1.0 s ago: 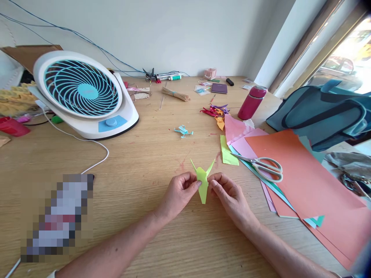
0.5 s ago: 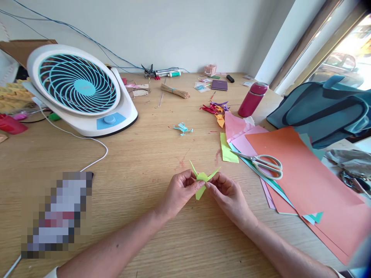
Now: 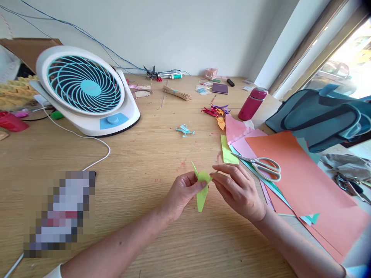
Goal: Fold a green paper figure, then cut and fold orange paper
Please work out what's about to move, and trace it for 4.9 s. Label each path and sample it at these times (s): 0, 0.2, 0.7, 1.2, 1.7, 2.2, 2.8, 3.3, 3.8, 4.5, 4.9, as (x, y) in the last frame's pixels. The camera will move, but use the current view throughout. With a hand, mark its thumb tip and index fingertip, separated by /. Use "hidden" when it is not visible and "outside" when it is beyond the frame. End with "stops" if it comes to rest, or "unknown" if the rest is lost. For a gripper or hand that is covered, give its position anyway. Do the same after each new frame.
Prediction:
right hand: (218, 178)/(212, 175) (216, 179)/(210, 177) (216, 181)/(209, 180) (214, 183)/(209, 181) (213, 182)/(208, 182) (210, 177)/(209, 173) (213, 179)/(209, 179) (212, 179)/(208, 181) (210, 176)/(209, 173) (212, 178)/(209, 178) (213, 178)/(209, 178)

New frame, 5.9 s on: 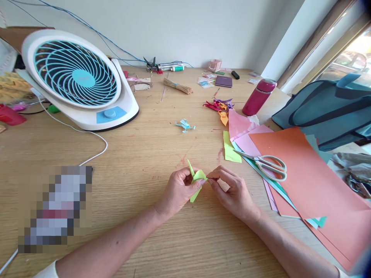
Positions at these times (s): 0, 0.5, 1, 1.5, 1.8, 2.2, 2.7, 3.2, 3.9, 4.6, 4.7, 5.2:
green origami figure: (198, 177) (200, 176) (200, 176) (199, 177) (200, 180) (200, 180) (199, 184) (197, 172) (204, 178) (206, 184) (205, 183) (201, 179)
left hand: (206, 180)/(202, 182) (207, 179)/(204, 182) (208, 179)/(204, 176) (208, 183)/(204, 179) (208, 185)/(207, 180) (208, 188)/(205, 178) (211, 191)/(205, 191) (204, 178)/(199, 180) (210, 184)/(207, 186) (211, 187)/(204, 193) (210, 186)/(203, 191) (210, 180)/(205, 184)
right hand: (211, 180)/(208, 184) (209, 179)/(211, 181) (212, 179)/(210, 179) (217, 185)/(208, 186) (217, 188)/(210, 190) (218, 188)/(211, 190) (222, 192)/(212, 193) (216, 174)/(215, 180) (213, 175)/(210, 183) (209, 179)/(207, 184) (211, 179)/(208, 183) (211, 180)/(210, 181)

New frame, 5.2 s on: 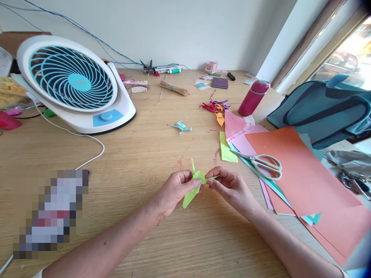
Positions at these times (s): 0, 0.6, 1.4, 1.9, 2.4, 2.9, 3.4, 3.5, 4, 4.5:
green origami figure: (198, 180) (198, 180) (200, 179) (203, 187) (200, 183) (200, 181) (199, 187) (197, 184) (197, 180) (197, 179)
left hand: (206, 180)/(202, 184) (207, 184)/(199, 186) (204, 180)/(202, 182) (211, 196)/(211, 190) (210, 189)/(208, 190) (205, 187)/(202, 191) (207, 191)/(198, 197) (207, 189)/(200, 193) (206, 185)/(201, 185) (203, 184)/(201, 184)

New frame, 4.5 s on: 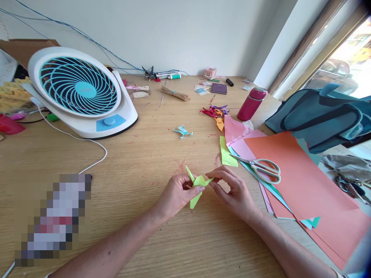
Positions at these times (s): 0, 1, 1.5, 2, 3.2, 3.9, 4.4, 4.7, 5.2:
right hand: (211, 183)/(206, 179) (208, 186)/(210, 187) (211, 186)/(212, 190) (210, 186)/(210, 189) (212, 190)/(206, 191) (212, 187)/(208, 190) (213, 181)/(215, 182) (209, 181)/(213, 191) (209, 187)/(213, 194)

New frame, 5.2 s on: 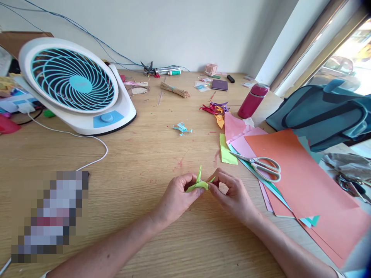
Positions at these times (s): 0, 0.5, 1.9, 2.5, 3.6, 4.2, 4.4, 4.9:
left hand: (207, 188)/(201, 193) (210, 187)/(204, 188) (209, 185)/(201, 192) (207, 191)/(202, 190) (205, 194)/(204, 194) (204, 194)/(201, 191) (206, 195)/(203, 192) (208, 193)/(203, 191)
right hand: (208, 185)/(212, 192) (212, 181)/(208, 174) (213, 191)/(203, 193) (210, 191)/(206, 192) (212, 195)/(208, 198) (206, 190)/(205, 191) (206, 192)/(205, 194) (207, 197)/(206, 191)

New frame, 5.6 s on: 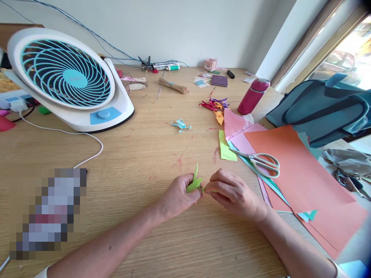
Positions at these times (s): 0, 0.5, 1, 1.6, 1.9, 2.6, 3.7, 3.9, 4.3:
right hand: (211, 190)/(205, 193) (206, 187)/(207, 190) (204, 187)/(213, 192) (205, 179)/(211, 186) (207, 186)/(208, 188) (206, 186)/(206, 190) (204, 181)/(205, 183) (202, 182)/(204, 181) (210, 182)/(204, 179)

